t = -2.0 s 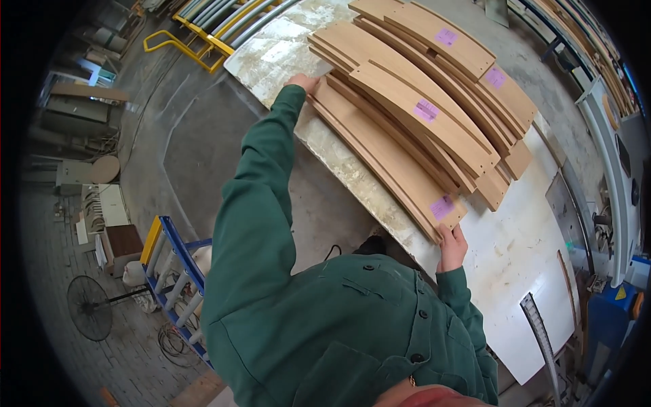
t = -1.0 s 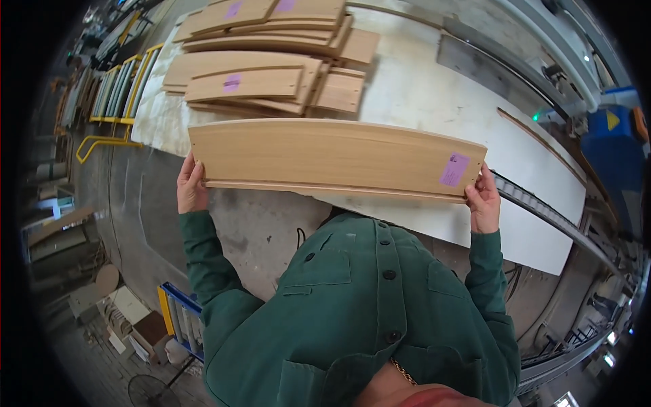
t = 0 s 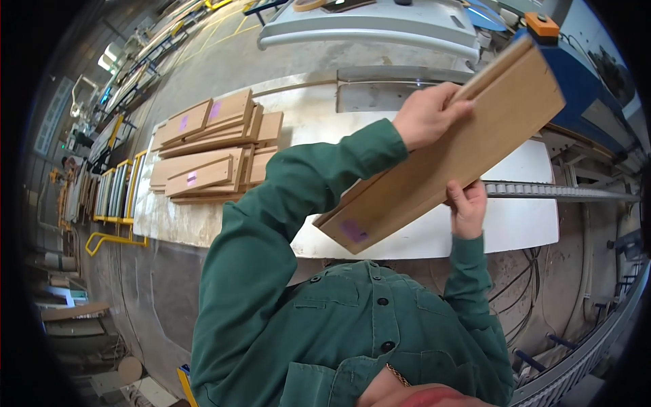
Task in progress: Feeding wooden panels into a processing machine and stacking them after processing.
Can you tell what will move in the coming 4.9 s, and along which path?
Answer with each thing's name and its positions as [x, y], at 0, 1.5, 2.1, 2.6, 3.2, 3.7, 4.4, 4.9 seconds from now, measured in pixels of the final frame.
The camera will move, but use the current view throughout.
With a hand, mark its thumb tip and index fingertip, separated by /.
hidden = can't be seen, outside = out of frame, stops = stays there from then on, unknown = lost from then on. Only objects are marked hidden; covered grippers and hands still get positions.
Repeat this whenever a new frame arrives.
long grooved wooden panel: [448, 153] [417, 98] [432, 100] [445, 104] [466, 105] [485, 109] [512, 125] hidden
left hand: [463, 106]/[455, 91] [358, 112]/[347, 105] [360, 109]/[349, 101] [356, 163]/[354, 152] [356, 210]/[356, 200] [357, 209]/[357, 200] [367, 204]/[366, 197] [354, 198]/[351, 191]
right hand: [452, 182]/[456, 164] [425, 107]/[434, 113] [408, 108]/[421, 110] [433, 114]/[442, 114] [456, 116]/[464, 116] [486, 118]/[489, 118] [513, 129]/[515, 133] [348, 147]/[345, 145]

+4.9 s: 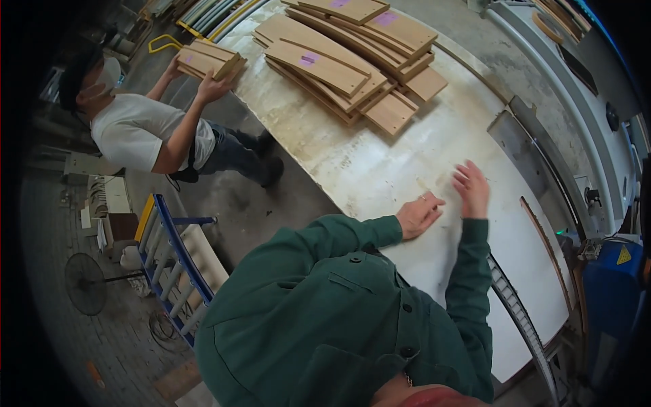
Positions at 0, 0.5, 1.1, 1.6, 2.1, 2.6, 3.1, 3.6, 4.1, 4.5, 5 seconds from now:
grooved wooden panel with purple label near its end: hidden hidden hidden hidden [311, 97] [309, 117] [356, 166] [419, 226] [422, 237] [525, 238] [521, 271]
grooved wooden panel with central purple label: hidden hidden hidden hidden [303, 110] [295, 137] [335, 193] [409, 237] stops
left hand: [436, 215]/[439, 207] [268, 70]/[262, 67] [270, 59]/[275, 61] [274, 63]/[275, 64] [268, 63]/[265, 70] [249, 87]/[253, 92] [266, 122]/[272, 121] [346, 169]/[336, 154] [378, 233]/[374, 224] [455, 251]/[464, 227] [514, 243]/[518, 227]
right hand: [469, 169]/[467, 161] [361, 131]/[361, 133] [362, 135]/[370, 133] [368, 136]/[375, 129] [369, 129]/[371, 129] [360, 152]/[358, 151] [414, 236]/[415, 224] [459, 272]/[477, 261] [438, 257]/[449, 241] [485, 304]/[495, 300] [497, 294]/[503, 286]

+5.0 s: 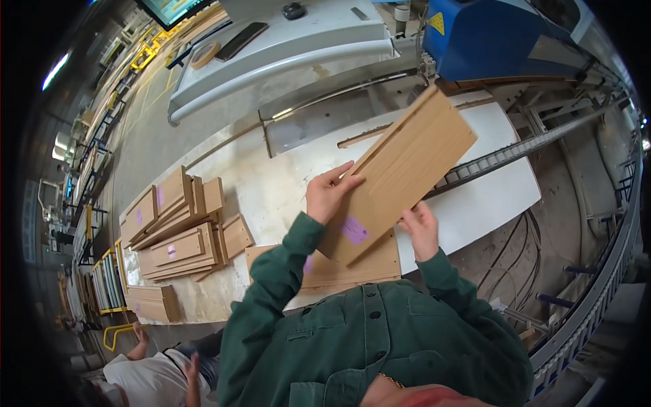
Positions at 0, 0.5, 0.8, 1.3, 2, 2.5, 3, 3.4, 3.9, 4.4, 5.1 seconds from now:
grooved wooden panel with purple label near its end: [395, 175] [365, 118] [362, 113] [365, 107] [405, 98] [432, 89] [462, 91] hidden hidden hidden hidden
grooved wooden panel with central purple label: [331, 271] [331, 271] [331, 271] [331, 271] [331, 271] [331, 271] [331, 271] [331, 271] [323, 263] [307, 253] [335, 193]
left hand: [358, 180]/[349, 167] [342, 105]/[338, 102] [324, 130]/[307, 122] [313, 143]/[303, 137] [322, 189]/[318, 177] [322, 259]/[317, 247] [322, 286]/[316, 277] [238, 296]/[227, 299] [259, 282]/[258, 286] [253, 258]/[253, 242] [301, 224]/[252, 212]
right hand: [406, 210]/[404, 199] [369, 160]/[390, 148] [370, 133]/[390, 128] [361, 124]/[385, 119] [410, 107]/[416, 105] [445, 98]/[442, 100] [472, 91]/[476, 90] [442, 120]/[441, 123] [389, 240]/[393, 224] [369, 219]/[358, 185] [376, 187]/[372, 175]

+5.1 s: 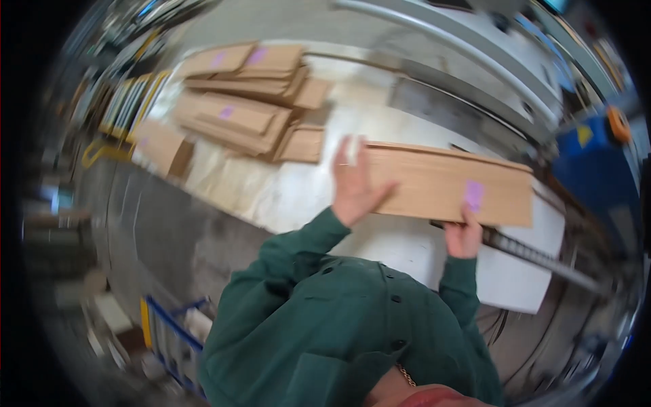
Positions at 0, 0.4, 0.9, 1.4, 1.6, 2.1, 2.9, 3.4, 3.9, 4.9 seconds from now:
grooved wooden panel with central purple label: [442, 185] [460, 151] [481, 137] [491, 134] [489, 133] [491, 135] [504, 146] [504, 145] [508, 147] [538, 169]
left hand: [393, 185]/[363, 139] [398, 128]/[388, 120] [430, 122]/[421, 116] [436, 130]/[426, 120] [435, 130]/[426, 121] [385, 190]/[387, 183] [337, 228]/[338, 224] [338, 226]/[339, 223] [336, 226]/[336, 222] [333, 224]/[333, 224]
right hand: [467, 206]/[467, 194] [468, 161]/[468, 159] [482, 161]/[488, 167] [484, 147]/[493, 151] [473, 145]/[485, 149] [474, 143]/[489, 154] [491, 154]/[503, 158] [492, 151]/[504, 158] [496, 154]/[511, 166] [539, 185]/[542, 182]

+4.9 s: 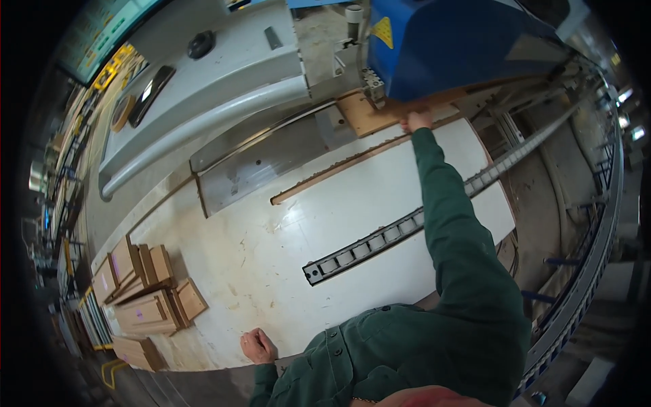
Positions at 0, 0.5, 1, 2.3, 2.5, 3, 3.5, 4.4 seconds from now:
grooved wooden panel with central purple label: [397, 105] [439, 107] hidden hidden hidden hidden hidden hidden
stack of mixed-length wooden panels: [148, 313] [148, 313] [148, 313] [148, 313] [151, 315] [146, 321] [153, 321] [164, 318]
left hand: [259, 333]/[258, 333] [265, 331]/[263, 332] [265, 330]/[262, 330] [164, 326]/[169, 321] [145, 324]/[152, 314] [147, 320]/[155, 315] [122, 316]/[126, 320] [123, 308]/[132, 308]
right hand: [412, 116]/[414, 108] [459, 117]/[462, 125] [407, 134]/[407, 130] [218, 286]/[223, 281] [203, 297]/[204, 289] [194, 313]/[203, 311] [198, 305]/[205, 297] [203, 297]/[216, 280]

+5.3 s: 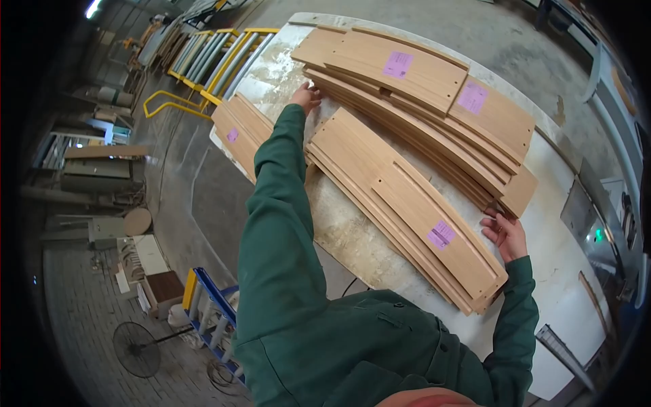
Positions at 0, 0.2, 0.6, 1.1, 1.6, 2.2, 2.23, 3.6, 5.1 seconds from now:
stack of short narrow wooden panels: [242, 132] [242, 132] [242, 132] [242, 132] [242, 132] [242, 132] [242, 132] [242, 132] [245, 176]
left hand: [311, 94]/[307, 81] [310, 93]/[310, 77] [311, 92]/[316, 83] [306, 93]/[311, 77] [301, 91]/[302, 76] [374, 231]/[367, 226] [386, 239]/[383, 235] [334, 239]/[337, 229] [256, 187]/[266, 178]
right hand: [501, 214]/[495, 206] [497, 212]/[491, 205] [499, 214]/[492, 206] [485, 212]/[480, 213] [516, 216]/[522, 199] [506, 294]/[500, 286] [500, 298]/[493, 290] [493, 264]/[495, 253] [275, 169]/[297, 165]

